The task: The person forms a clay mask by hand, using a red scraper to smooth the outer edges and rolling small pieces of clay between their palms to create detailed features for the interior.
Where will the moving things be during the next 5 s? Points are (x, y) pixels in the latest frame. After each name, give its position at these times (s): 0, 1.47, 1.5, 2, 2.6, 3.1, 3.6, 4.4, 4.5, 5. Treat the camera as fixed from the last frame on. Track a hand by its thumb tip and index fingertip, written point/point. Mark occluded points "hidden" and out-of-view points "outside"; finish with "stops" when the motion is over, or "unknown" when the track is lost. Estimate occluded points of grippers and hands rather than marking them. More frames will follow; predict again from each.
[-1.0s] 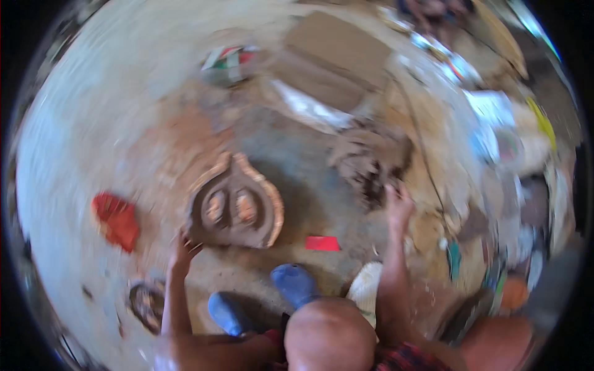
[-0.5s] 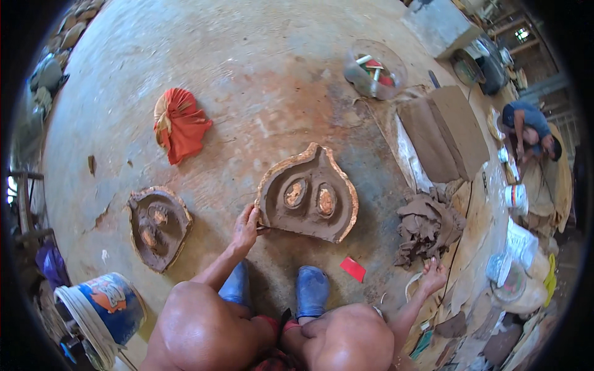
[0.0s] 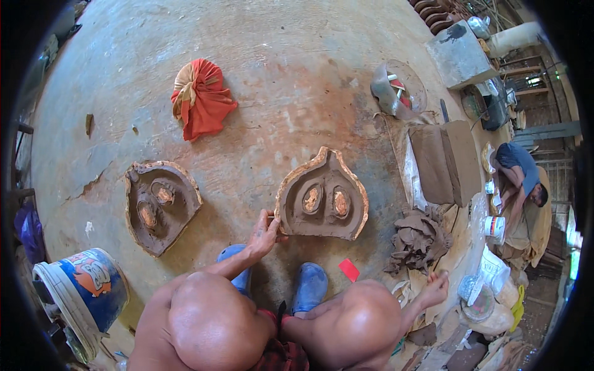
left hand: (278, 218)/(278, 217) (275, 179)/(279, 185) (271, 177)/(275, 182) (270, 193)/(271, 194) (278, 197)/(277, 196) (279, 200)/(279, 198) (271, 194)/(272, 194) (293, 231)/(292, 232) (284, 230)/(281, 230) (285, 225)/(285, 223)
right hand: (443, 271)/(442, 271) (352, 180)/(353, 172) (352, 178)/(354, 170) (347, 165)/(348, 161) (332, 164)/(332, 154) (348, 118)/(346, 113) (368, 166)/(370, 163) (441, 238)/(446, 233) (454, 248)/(462, 246) (366, 186)/(383, 175)

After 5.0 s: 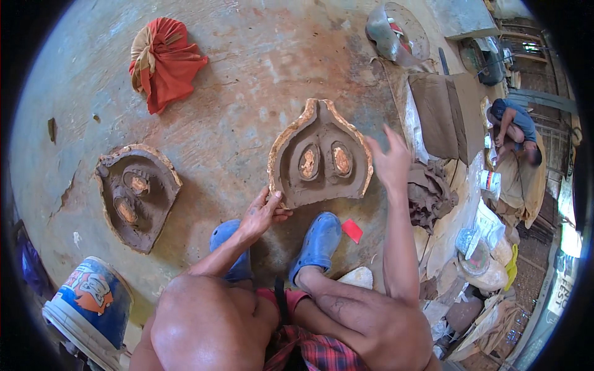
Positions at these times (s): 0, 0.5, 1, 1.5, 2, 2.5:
right hand: (367, 141)/(385, 128) (310, 140)/(342, 99) (318, 140)/(343, 100) (315, 144)/(336, 96) (317, 135)/(349, 100) (322, 137)/(349, 105)

